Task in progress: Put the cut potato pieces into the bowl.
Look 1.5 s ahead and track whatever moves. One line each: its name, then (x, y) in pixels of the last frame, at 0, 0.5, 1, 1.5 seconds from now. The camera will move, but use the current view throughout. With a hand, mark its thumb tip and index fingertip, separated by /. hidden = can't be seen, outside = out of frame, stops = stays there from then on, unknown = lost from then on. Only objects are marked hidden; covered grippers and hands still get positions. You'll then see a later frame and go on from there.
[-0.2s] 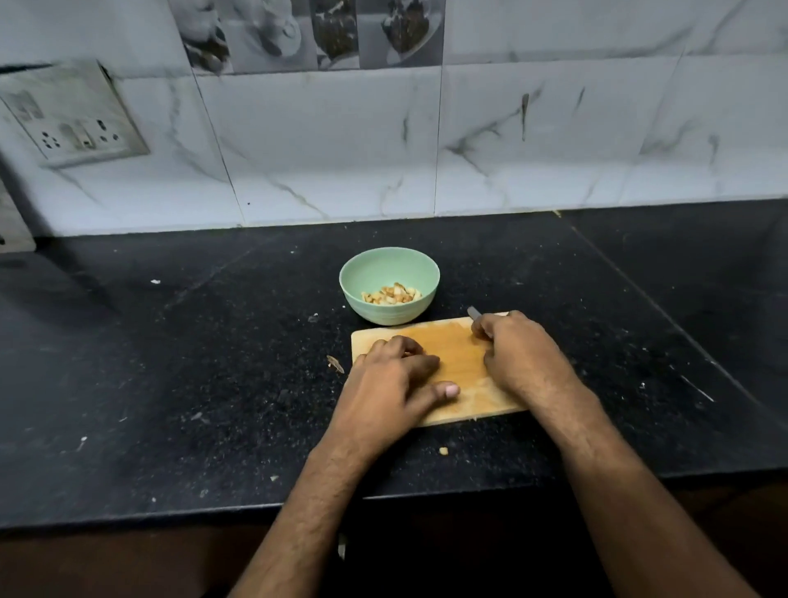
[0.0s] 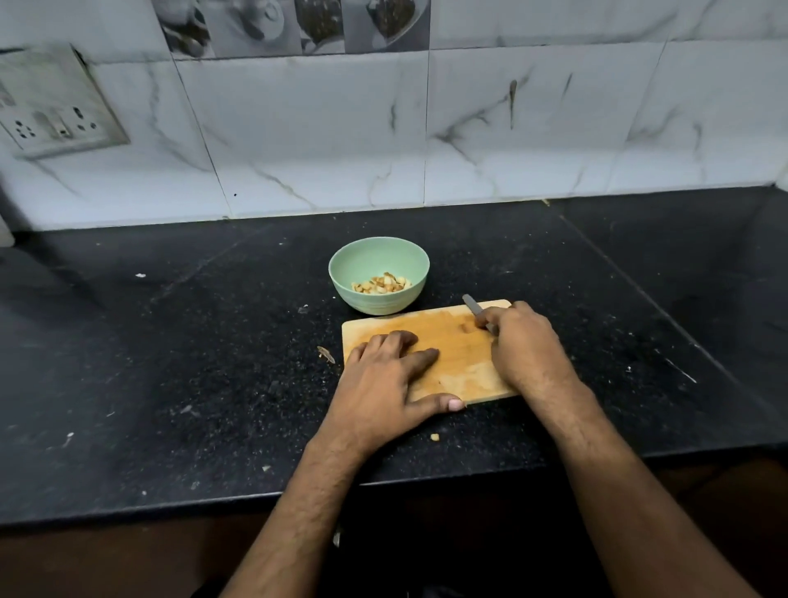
small kitchen knife with gray blade: (486, 324) (498, 318) stops
left hand: (458, 397)/(435, 345) (455, 396)/(434, 342) (455, 391)/(433, 339) (379, 293)/(326, 263)
right hand: (501, 329)/(476, 312) (507, 321)/(491, 304) (500, 316)/(493, 294) (389, 307)/(405, 257)

